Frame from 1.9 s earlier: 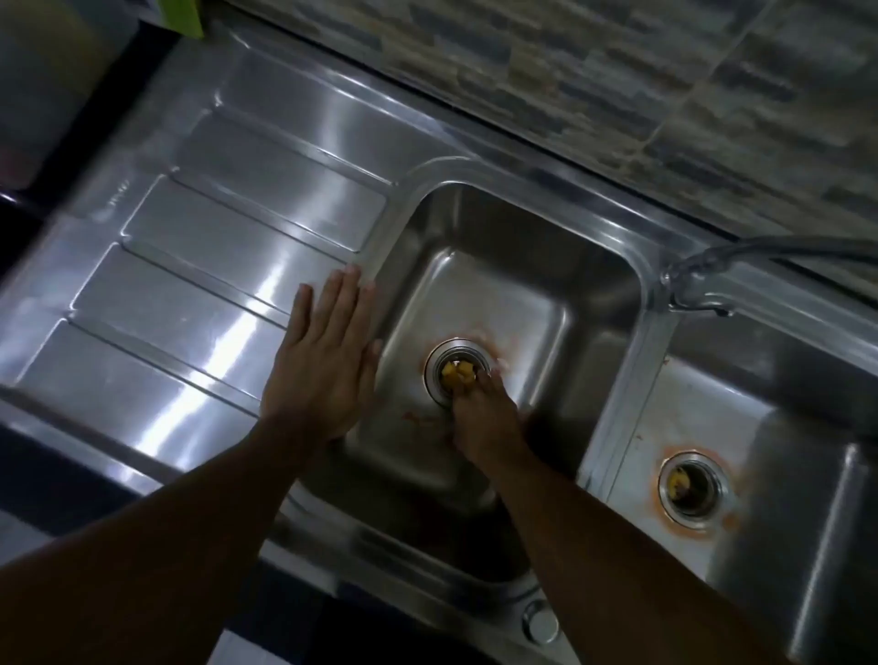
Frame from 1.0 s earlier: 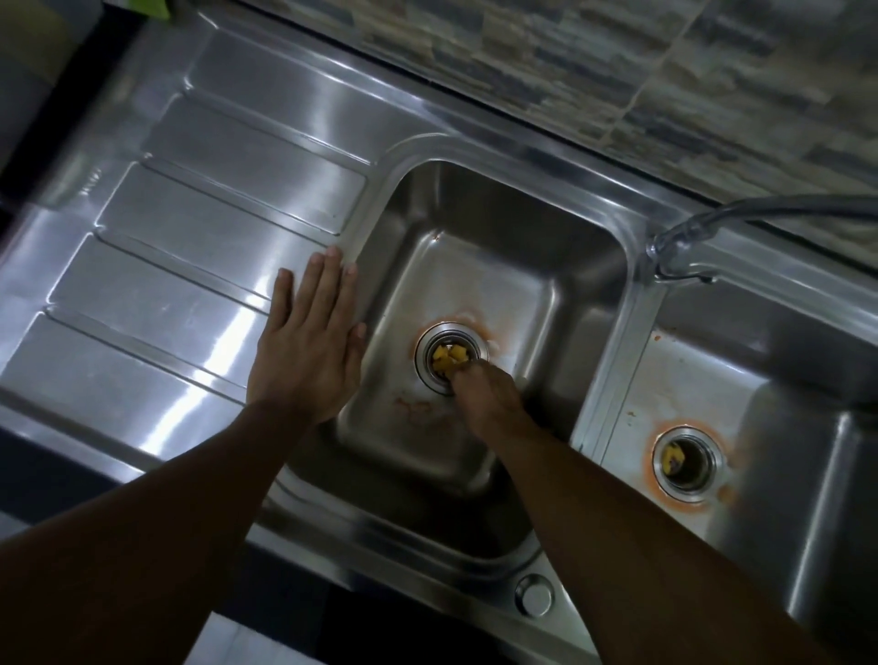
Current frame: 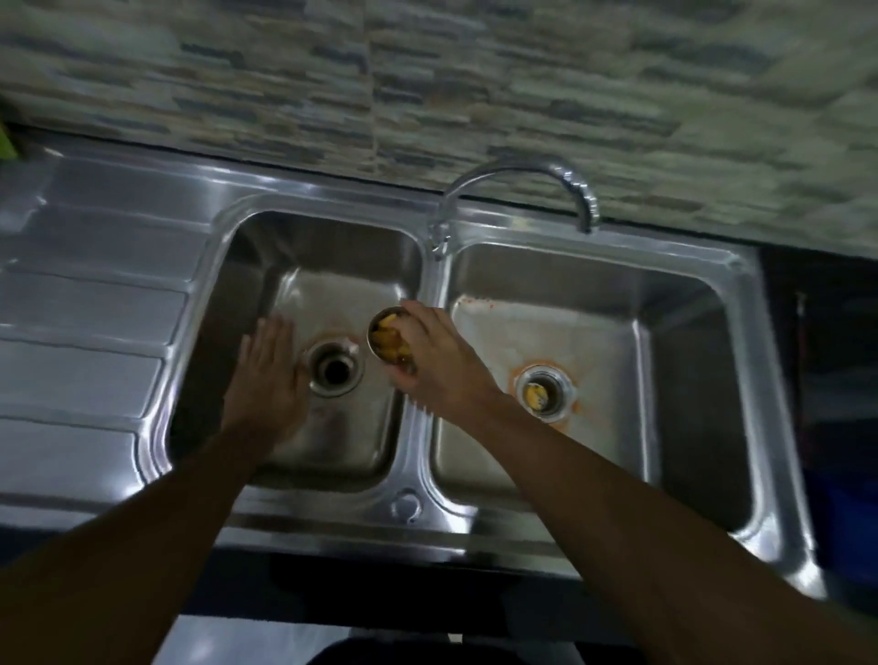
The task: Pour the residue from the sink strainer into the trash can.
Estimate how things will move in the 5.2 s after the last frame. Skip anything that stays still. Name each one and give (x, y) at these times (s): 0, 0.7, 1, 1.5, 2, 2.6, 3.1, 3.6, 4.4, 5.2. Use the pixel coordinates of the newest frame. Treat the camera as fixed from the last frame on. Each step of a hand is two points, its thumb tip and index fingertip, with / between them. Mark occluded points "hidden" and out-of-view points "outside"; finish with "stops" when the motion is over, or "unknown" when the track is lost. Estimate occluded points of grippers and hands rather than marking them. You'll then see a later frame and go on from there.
small metal sink strainer basket: (392, 337) (530, 423) (500, 430) stops
small metal sink strainer basket: (538, 395) (538, 395) (538, 395) (538, 395) (538, 395) (541, 391) (573, 409) (578, 426) (585, 436) (585, 436)
thin red paintbrush: (801, 363) (801, 363) (801, 363) (801, 363) (801, 363) (801, 363) (801, 363) (801, 363) (801, 363) (825, 380)
left hand: (302, 360)/(287, 323) (468, 348)/(461, 312) (469, 347)/(462, 311) (468, 348)/(461, 309) (472, 348)/(461, 310) (471, 348)/(461, 310) (472, 349)/(464, 311) (471, 350)/(462, 312) (534, 419)/(522, 372) (604, 490)/(581, 445)
right hand: (389, 366)/(395, 323) (526, 439)/(539, 399) (511, 456)/(511, 404) (493, 446)/(504, 388) (542, 417)/(540, 391) (547, 419)/(545, 399) (554, 422)/(580, 396) (569, 446)/(585, 405) (664, 427)/(682, 387) (807, 408)/(812, 412)

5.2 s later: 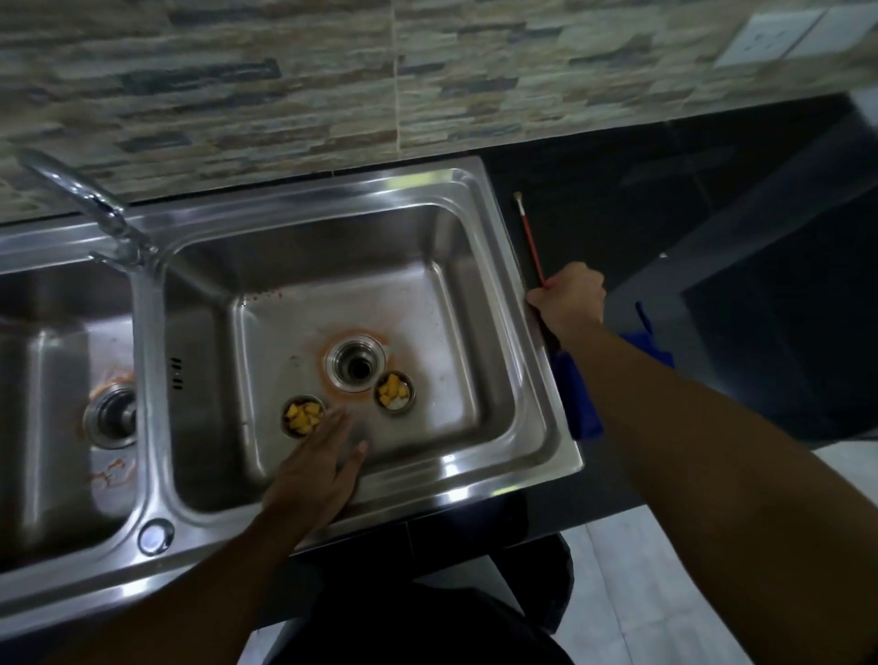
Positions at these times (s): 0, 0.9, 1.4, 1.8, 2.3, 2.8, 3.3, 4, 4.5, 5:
small metal sink strainer basket: (303, 415) (307, 416) (313, 415) (327, 418) (335, 412) (587, 551) (600, 593) (545, 565) (531, 565) (526, 564)
thin red paintbrush: (538, 266) (374, 444) (382, 449) (391, 435) (444, 462) outside outside (605, 652) (587, 654) (591, 659)
left hand: (362, 445)/(351, 407) (304, 440)/(289, 411) (311, 447)/(292, 391) (325, 445)/(317, 396) (341, 455)/(333, 398) (612, 651)/(624, 557) (616, 655)/(633, 585) (549, 599)/(568, 559) (533, 593)/(551, 558) (528, 592)/(547, 561)
right hand: (538, 296)/(546, 299) (359, 449)/(370, 433) (386, 452)/(382, 426) (389, 447)/(392, 424) (442, 437)/(440, 437) (730, 657)/(732, 636) outside (586, 614)/(577, 601) (571, 618)/(569, 602) (571, 619)/(571, 607)

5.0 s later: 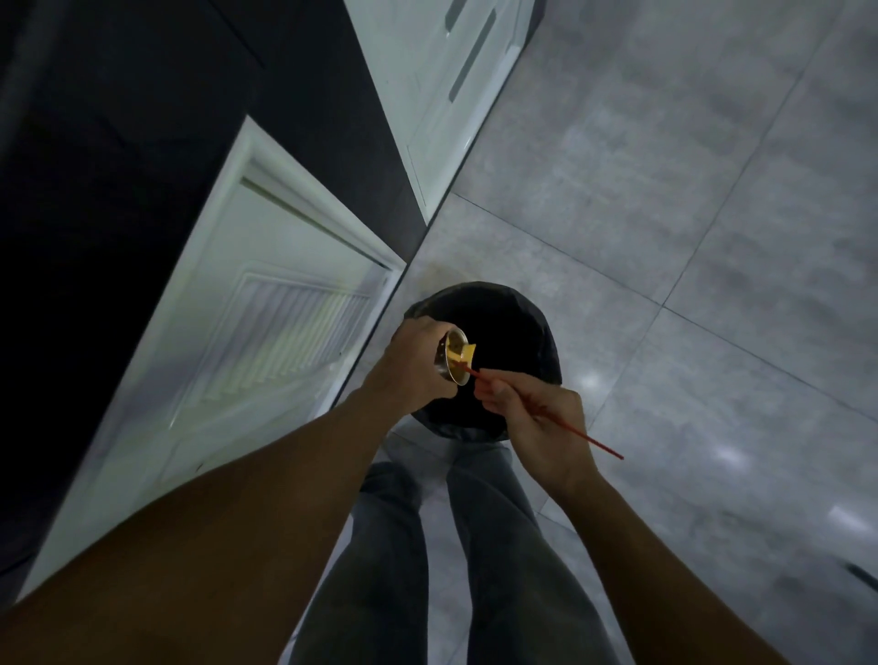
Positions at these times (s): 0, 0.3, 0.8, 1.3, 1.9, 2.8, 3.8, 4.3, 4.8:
small metal sink strainer basket: (454, 355) (459, 356) (462, 361) (457, 363) (460, 367) (454, 363) (467, 372) (460, 378) (145, 524)
thin red paintbrush: (540, 411) (544, 412) (544, 411) (541, 414) (545, 420) (548, 415) (560, 418) (634, 452) outside
left hand: (454, 390)/(455, 333) (461, 389)/(458, 334) (464, 394)/(458, 335) (461, 391)/(458, 338) (461, 399)/(459, 339) (457, 394)/(456, 340) (470, 399)/(473, 350) (468, 423)/(460, 339) outside/(27, 398)
right hand: (499, 381)/(482, 368) (508, 388)/(495, 377) (507, 391)/(494, 381) (500, 391)/(484, 381) (504, 400)/(489, 387) (522, 402)/(510, 386) (526, 401)/(517, 388) (604, 425)/(571, 405) (663, 558)/(542, 568)

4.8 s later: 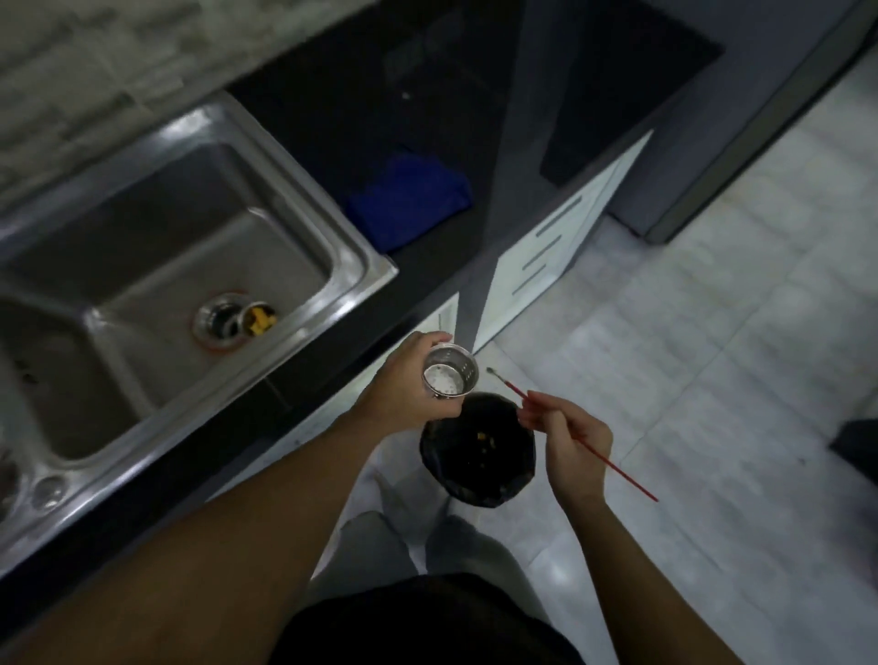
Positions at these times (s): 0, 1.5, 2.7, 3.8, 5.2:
small metal sink strainer basket: (449, 373) (205, 369) (191, 370) (191, 370) hidden
small metal sink strainer basket: (258, 319) (258, 319) (228, 306) (490, 375) (473, 423)
thin red paintbrush: (572, 433) (261, 309) (264, 308) (581, 441) (523, 454)
left hand: (462, 406)/(453, 339) (218, 379)/(188, 357) (245, 315)/(218, 285) (504, 398)/(485, 362) (475, 441)/(475, 409)
right hand: (551, 413)/(529, 398) (244, 297)/(249, 288) (250, 290)/(254, 289) (565, 408)/(554, 396) (507, 439)/(500, 429)

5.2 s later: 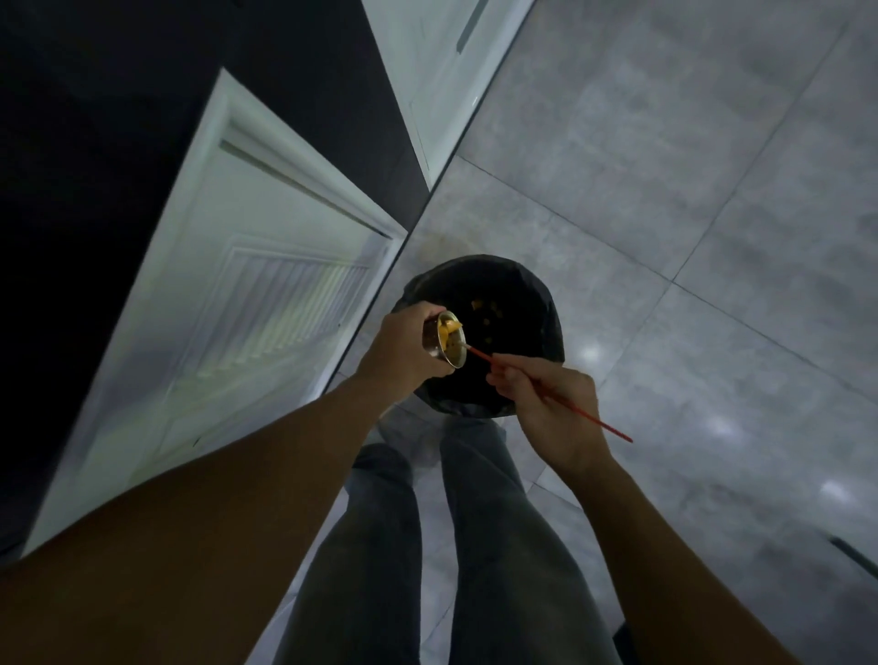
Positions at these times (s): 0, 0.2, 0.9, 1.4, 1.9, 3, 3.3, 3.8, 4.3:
small metal sink strainer basket: (446, 337) (455, 340) (448, 344) (443, 357) (445, 362) (449, 358) (460, 365) (452, 375) (305, 511)
thin red paintbrush: (546, 392) (543, 390) (521, 389) (533, 410) (542, 420) (554, 409) (546, 413) (563, 421) (701, 595)
left hand: (456, 369)/(444, 311) (465, 371)/(453, 311) (459, 377)/(447, 319) (455, 385)/(442, 327) (457, 389)/(444, 330) (456, 387)/(455, 330) (460, 389)/(467, 328) (456, 407)/(451, 327) (402, 576)/(330, 319)
right hand: (509, 367)/(492, 357) (500, 357)/(476, 351) (484, 364)/(465, 357) (493, 378)/(473, 363) (507, 390)/(490, 375) (521, 387)/(508, 374) (509, 390)/(493, 381) (537, 401)/(523, 389) (592, 484)/(533, 412)

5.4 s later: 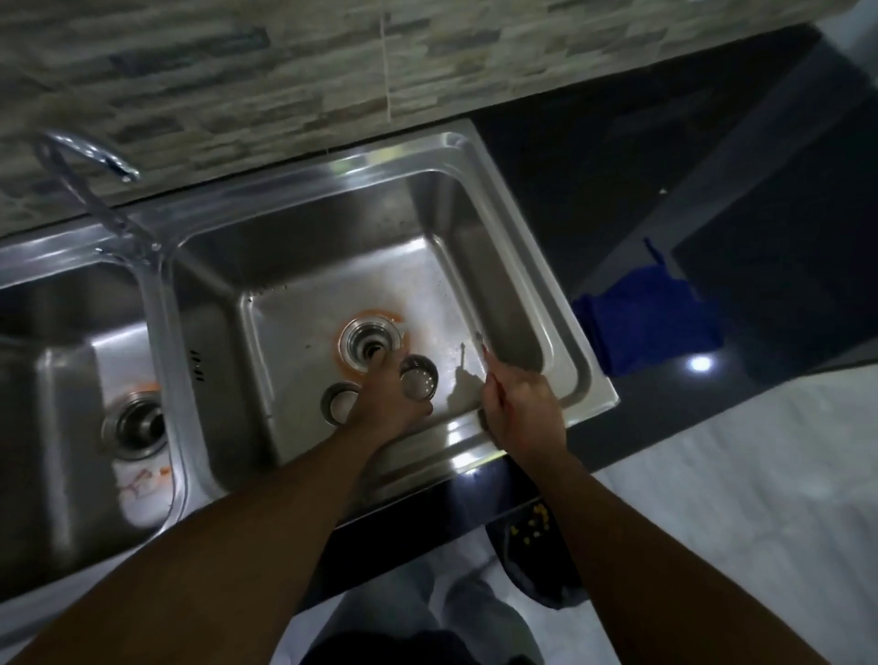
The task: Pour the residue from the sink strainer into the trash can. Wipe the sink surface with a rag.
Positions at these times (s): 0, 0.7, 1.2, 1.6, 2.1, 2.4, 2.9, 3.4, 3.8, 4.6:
thin red paintbrush: (498, 391) (505, 402) (500, 382) (561, 305) (558, 233) (542, 216) stops
blue rag: (648, 319) (648, 319) (648, 319) (648, 319) (648, 319) (648, 319) (648, 319) (648, 319) (656, 306) (556, 334)
left hand: (430, 407)/(406, 350) (441, 407)/(415, 361) (436, 376)/(422, 354) (507, 404)/(488, 386) (503, 400)/(496, 415) (502, 398)/(496, 406) (510, 396)/(504, 383) (627, 368)/(623, 312) (617, 333)/(613, 310) (410, 407)/(408, 382)
right hand: (495, 379)/(485, 352) (494, 384)/(487, 363) (496, 376)/(490, 354) (534, 302)/(523, 269) (575, 250)/(543, 196) (559, 229)/(531, 179) (605, 282)/(599, 241) (651, 341)/(652, 301) (654, 346)/(653, 302) (568, 365)/(564, 311)

